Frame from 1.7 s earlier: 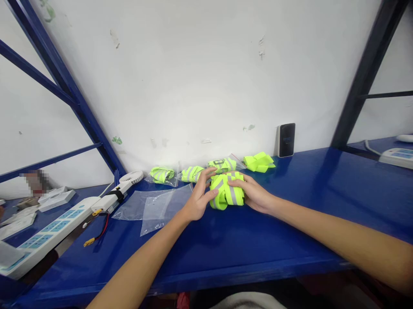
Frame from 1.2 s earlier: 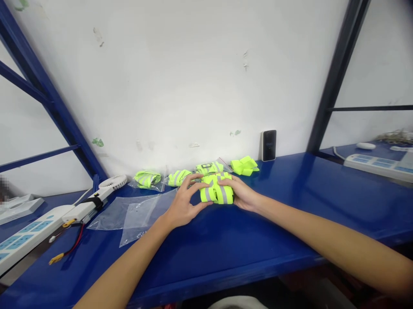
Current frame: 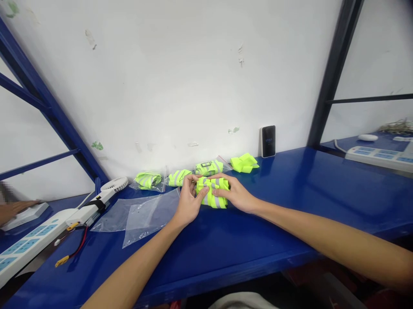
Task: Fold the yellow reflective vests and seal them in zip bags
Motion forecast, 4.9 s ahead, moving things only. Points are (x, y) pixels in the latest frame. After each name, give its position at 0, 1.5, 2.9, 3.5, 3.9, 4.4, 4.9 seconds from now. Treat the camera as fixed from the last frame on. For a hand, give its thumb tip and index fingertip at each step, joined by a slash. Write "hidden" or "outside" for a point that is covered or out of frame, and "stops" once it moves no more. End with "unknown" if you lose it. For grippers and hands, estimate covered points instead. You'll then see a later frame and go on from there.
yellow reflective vest: (212, 192) (217, 191) (216, 194) (212, 196) (210, 180) (207, 188) (209, 197)
clear zip bag: (149, 218) (174, 194) (181, 199) (198, 195) (201, 182) (198, 191) (200, 199)
left hand: (208, 187)/(202, 181) (199, 205)/(203, 179) (225, 213)/(215, 177) (205, 206)/(207, 187) (206, 191)/(202, 179) (206, 199)/(203, 182) (210, 206)/(210, 187)
right hand: (212, 191)/(208, 181) (214, 185)/(215, 176) (212, 191)/(210, 181) (209, 206)/(204, 194) (217, 188)/(211, 170) (215, 193)/(210, 182) (213, 201)/(208, 192)

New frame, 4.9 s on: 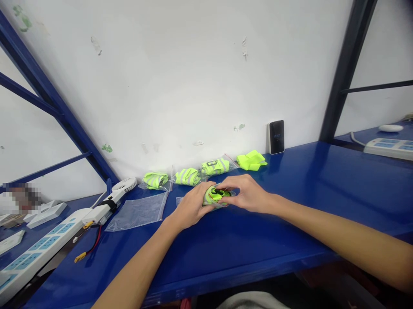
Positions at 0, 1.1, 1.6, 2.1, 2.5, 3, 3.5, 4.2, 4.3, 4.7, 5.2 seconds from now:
yellow reflective vest: (216, 197) (206, 202) (210, 204) (207, 216) (216, 223) (227, 218) (233, 230) stops
clear zip bag: (206, 198) (202, 203) (209, 204) (207, 214) (216, 223) (226, 217) (232, 230) stops
left hand: (217, 206)/(217, 186) (218, 186)/(220, 178) (217, 174)/(219, 172) (213, 179)/(217, 183) (210, 187)/(217, 191) (215, 190)/(217, 192) (220, 193)/(226, 198) (215, 193)/(215, 197) (216, 193)/(217, 197) (217, 194)/(219, 197) (217, 192)/(219, 194)
right hand: (220, 200)/(215, 191) (220, 189)/(217, 196) (221, 187)/(212, 185) (220, 182)/(224, 189) (221, 188)/(224, 188) (225, 195)/(228, 194) (225, 192)/(225, 196) (223, 195)/(224, 197) (223, 195)/(223, 197) (224, 197)/(224, 196) (222, 194)/(223, 198)

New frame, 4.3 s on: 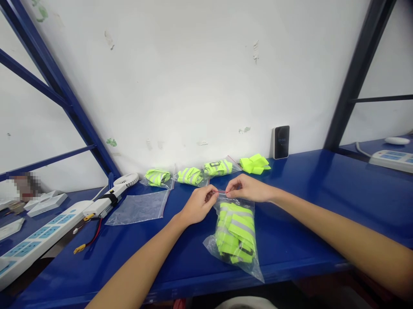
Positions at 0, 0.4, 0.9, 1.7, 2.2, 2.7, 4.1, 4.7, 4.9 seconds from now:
yellow reflective vest: (235, 232) (234, 231) (235, 232) (234, 232) (235, 232) (234, 232) (201, 199) (201, 186) (206, 192)
clear zip bag: (235, 232) (233, 231) (234, 232) (234, 232) (234, 232) (234, 232) (200, 197) (202, 186) (206, 190)
left hand: (219, 194)/(219, 198) (220, 194)/(221, 198) (220, 193)/(222, 195) (220, 192)/(220, 197) (219, 192)/(219, 197) (221, 196)/(221, 199) (183, 173)/(180, 180) (197, 178)/(200, 182) (206, 186)/(209, 191)
right hand: (226, 196)/(226, 198) (227, 198)/(226, 197) (225, 195)/(226, 200) (227, 199)/(227, 198) (225, 197)/(226, 198) (225, 197)/(225, 200) (245, 184)/(251, 188) (229, 193)/(220, 178) (230, 190)/(224, 191)

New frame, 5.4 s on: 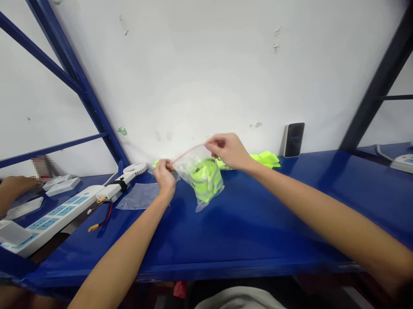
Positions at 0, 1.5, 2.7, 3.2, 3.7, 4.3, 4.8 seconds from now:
yellow reflective vest: (206, 179) (219, 156) stops
clear zip bag: (201, 174) (220, 153) stops
yellow reflective vest: (265, 160) (233, 195) (230, 214) (230, 217) (227, 205) (229, 225) (235, 225)
left hand: (165, 161)/(171, 164) (221, 190)/(222, 181) (221, 186)/(221, 174) (218, 185)/(216, 172) (219, 186)/(218, 170) (217, 171)/(224, 174) (224, 189)/(213, 158)
right hand: (206, 145)/(204, 149) (221, 178)/(219, 191) (236, 202)/(226, 169) (235, 195)/(227, 170) (238, 178)/(226, 166) (240, 186)/(226, 178) (239, 169)/(235, 161)

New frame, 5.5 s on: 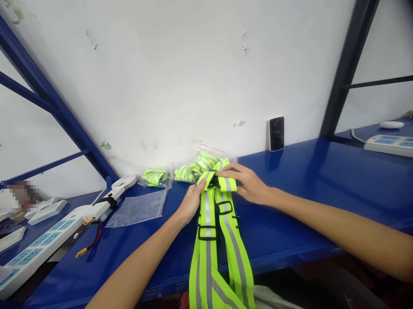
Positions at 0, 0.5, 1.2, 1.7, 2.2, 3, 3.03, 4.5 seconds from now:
left hand: (205, 179)/(215, 184) (209, 188)/(212, 173) (210, 186)/(203, 170) (208, 193)/(210, 168) (212, 185)/(207, 173) (215, 192)/(208, 178) (215, 192)/(208, 178) (216, 190)/(208, 181)
right hand: (228, 183)/(216, 178) (222, 176)/(217, 173) (217, 186)/(214, 183) (218, 182)/(216, 184) (218, 184)/(217, 183) (219, 187)/(217, 181) (218, 187)/(216, 181) (223, 192)/(217, 173)

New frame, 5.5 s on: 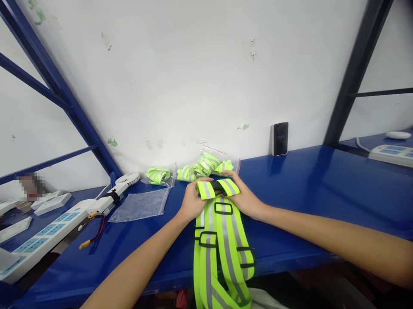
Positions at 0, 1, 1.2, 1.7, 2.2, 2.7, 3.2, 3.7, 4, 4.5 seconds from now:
yellow reflective vest: (221, 235) (219, 236) (221, 235) (224, 232) (224, 227) (226, 226) (226, 227) (225, 226) (226, 227) (226, 230)
left hand: (217, 194)/(215, 181) (214, 192)/(205, 172) (213, 189)/(206, 174) (213, 190)/(210, 181) (215, 188)/(214, 181) (218, 187)/(219, 180) (219, 187)/(216, 181) (218, 184)/(216, 175) (219, 186)/(221, 183) (207, 179)/(218, 178)
right hand: (221, 193)/(220, 176) (219, 188)/(213, 174) (221, 186)/(215, 172) (223, 182)/(217, 170) (225, 179)/(220, 166) (228, 176)/(222, 163) (227, 178)/(222, 164) (230, 173)/(229, 160) (227, 174)/(227, 156) (225, 179)/(224, 172)

